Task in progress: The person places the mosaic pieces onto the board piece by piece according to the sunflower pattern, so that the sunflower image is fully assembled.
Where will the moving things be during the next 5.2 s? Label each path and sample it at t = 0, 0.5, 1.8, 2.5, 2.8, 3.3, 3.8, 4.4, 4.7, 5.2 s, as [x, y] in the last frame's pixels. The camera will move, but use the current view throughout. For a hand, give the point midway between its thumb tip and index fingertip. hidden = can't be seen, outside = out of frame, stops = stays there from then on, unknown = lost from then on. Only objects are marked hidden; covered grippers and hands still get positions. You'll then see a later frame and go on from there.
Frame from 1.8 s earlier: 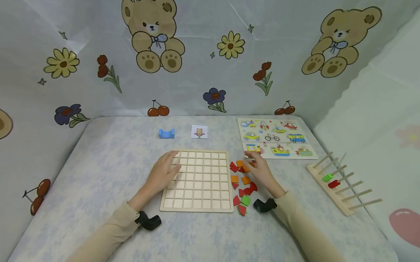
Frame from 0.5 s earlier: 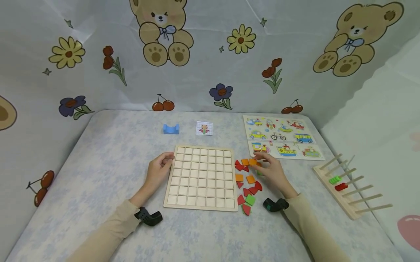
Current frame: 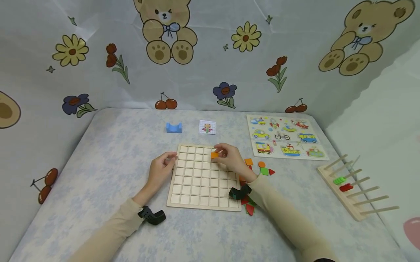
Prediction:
red triangle tile: [241, 162] [241, 162] [241, 162] [241, 162] [231, 158] [215, 158] stops
red triangle tile: [250, 169] [250, 169] [249, 168] hidden hidden hidden hidden [241, 162] stops
right hand: [217, 153] [209, 155] [254, 163] [252, 164] [234, 156] [216, 156] [215, 156] [254, 161] [273, 170] [269, 165]

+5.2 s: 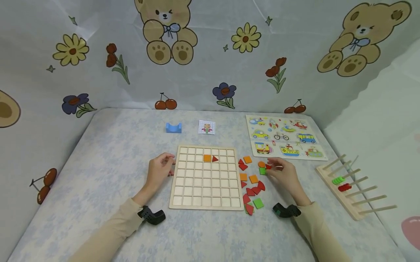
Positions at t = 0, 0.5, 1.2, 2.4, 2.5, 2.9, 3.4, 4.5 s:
red triangle tile: [268, 167] [206, 155] [199, 157] stops
orange round tile: [261, 164] [261, 164] [261, 164] hidden hidden [262, 165] [226, 159] [208, 166]
right hand: [269, 165] [209, 154] [200, 156] [244, 153] [251, 155] [261, 160] [225, 155] [234, 154]

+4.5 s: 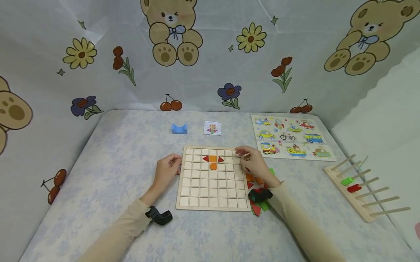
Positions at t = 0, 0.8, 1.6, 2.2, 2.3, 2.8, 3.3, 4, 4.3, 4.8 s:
orange square tile: hidden [242, 159] [222, 167] stops
orange square tile: [259, 180] [259, 180] [259, 180] [261, 179] [261, 180] [242, 168] [206, 165] stops
red quarter-circle tile: [257, 210] [257, 210] [257, 210] [257, 210] [257, 210] [257, 210] [257, 210] [257, 210] [261, 218] [264, 223]
right hand: [240, 155] [244, 158] [227, 163] [262, 177] [263, 177] [244, 166] [208, 164] [221, 161] [244, 167] [253, 174]

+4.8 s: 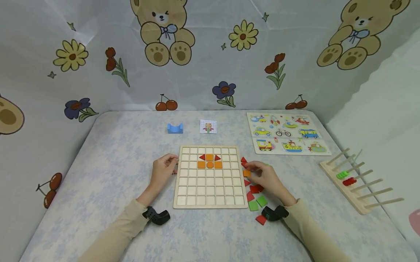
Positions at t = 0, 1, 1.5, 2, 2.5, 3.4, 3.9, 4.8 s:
orange square tile: [247, 173] [210, 172] stops
red triangle tile: [243, 160] [243, 160] [243, 160] [243, 160] [243, 160] [243, 159] [243, 158] [231, 163]
right hand: [249, 171] [213, 170] [252, 160] [270, 166] [266, 165] [245, 155] [246, 157] [234, 161]

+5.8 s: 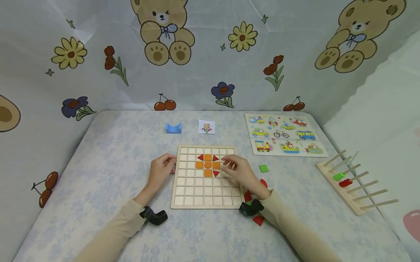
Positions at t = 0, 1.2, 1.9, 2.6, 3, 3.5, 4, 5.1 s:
red triangle tile: hidden [247, 182] [247, 178] [200, 172] stops
green square tile: [264, 168] [264, 168] [264, 168] [264, 168] [264, 168] [264, 168] [264, 168] [208, 181]
right hand: [224, 165] [248, 179] [247, 176] [200, 171] [200, 171] [220, 166] [267, 166] [210, 181]

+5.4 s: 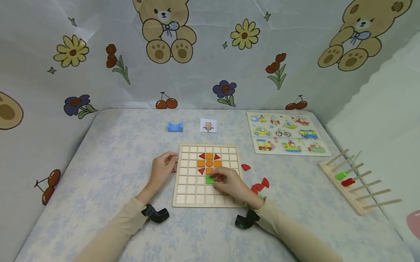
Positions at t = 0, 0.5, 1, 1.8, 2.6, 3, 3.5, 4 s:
green square tile: [252, 205] [252, 205] [253, 205] [209, 188] stops
green square tile: [262, 196] [262, 196] [262, 196] [262, 196] [262, 200] [258, 196] [212, 198] [210, 198]
right hand: [214, 180] [251, 189] [252, 206] [211, 189] [260, 202] [258, 195] [214, 198] [222, 188]

